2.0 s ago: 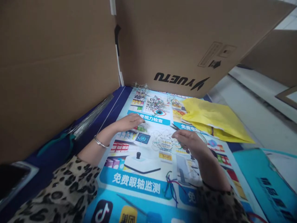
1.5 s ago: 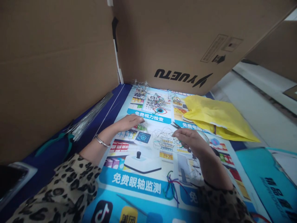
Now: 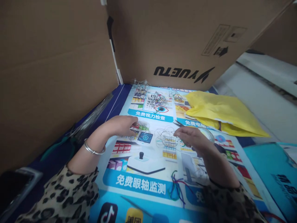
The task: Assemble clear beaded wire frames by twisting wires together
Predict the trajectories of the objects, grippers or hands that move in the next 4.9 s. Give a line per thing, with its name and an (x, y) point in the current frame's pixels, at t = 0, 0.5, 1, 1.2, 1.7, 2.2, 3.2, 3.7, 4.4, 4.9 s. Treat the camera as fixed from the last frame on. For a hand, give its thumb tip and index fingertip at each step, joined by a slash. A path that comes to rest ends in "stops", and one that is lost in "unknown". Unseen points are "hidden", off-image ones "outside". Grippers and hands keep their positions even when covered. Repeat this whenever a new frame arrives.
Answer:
left hand: (135, 134)/(135, 127) (136, 133)/(136, 127) (137, 134)/(139, 130) (137, 135)/(139, 130) (137, 136)/(139, 132) (137, 136)/(137, 131) (139, 135)/(137, 131) (139, 134)/(136, 132) (140, 129)/(138, 132) (139, 127)/(139, 129)

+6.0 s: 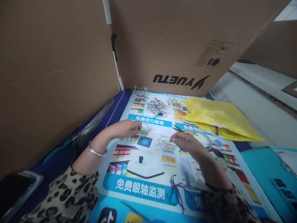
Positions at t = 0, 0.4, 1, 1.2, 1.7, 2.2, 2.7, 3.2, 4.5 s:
left hand: (138, 132)/(139, 133) (139, 133)/(139, 133) (138, 132)/(139, 132) (138, 132)/(139, 132) (138, 132)/(139, 133) (138, 133)/(139, 135) (138, 135)/(139, 136) (135, 134)/(139, 134) (147, 128)/(150, 130)

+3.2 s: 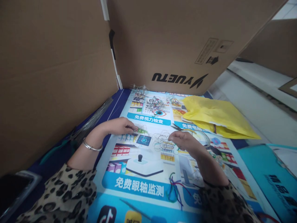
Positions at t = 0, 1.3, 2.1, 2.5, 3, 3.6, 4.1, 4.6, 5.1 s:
small clear beaded wire frame: (141, 131) (144, 129) (141, 124) (141, 123) (140, 119) (154, 127) (153, 133) (155, 137) (157, 139)
left hand: (134, 133)/(138, 132) (146, 127)/(149, 128) (141, 119)/(140, 122) (140, 117)/(140, 121) (138, 114)/(138, 118) (146, 126)/(147, 125) (147, 133)/(147, 133) (153, 138)/(155, 138) (156, 141)/(157, 138)
right hand: (169, 138)/(170, 141) (169, 138)/(169, 141) (168, 138)/(169, 142) (169, 137)/(170, 140) (172, 124)/(171, 127) (170, 124)/(165, 125) (161, 132)/(158, 132) (159, 137)/(156, 136) (160, 143)/(156, 137)

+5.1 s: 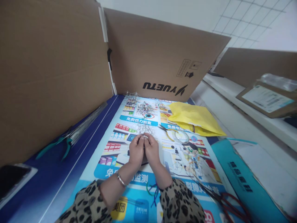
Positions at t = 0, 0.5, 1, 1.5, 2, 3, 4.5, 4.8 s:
right hand: (146, 138)/(144, 134) (145, 142)/(142, 134) (146, 145)/(142, 136) (146, 146)/(142, 136) (150, 152)/(145, 144) (165, 146)/(160, 146) (162, 149)/(161, 152) (161, 151)/(156, 149)

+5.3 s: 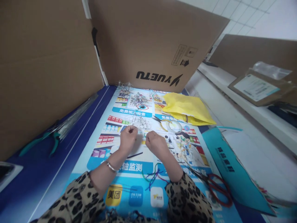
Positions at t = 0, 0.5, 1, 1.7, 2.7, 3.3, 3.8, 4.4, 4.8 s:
short green wire: (146, 136) (140, 127) (139, 129) (138, 131) stops
right hand: (148, 138)/(147, 138) (141, 130)/(140, 131) (142, 130)/(138, 130) stops

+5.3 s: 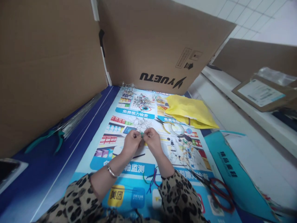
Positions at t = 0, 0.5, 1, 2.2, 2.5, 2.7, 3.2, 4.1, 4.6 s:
left hand: (141, 136)/(140, 136) (143, 139)/(142, 139) (139, 137)/(144, 135) (140, 137)/(140, 137) (141, 136)/(143, 136) (143, 136)/(146, 134) stops

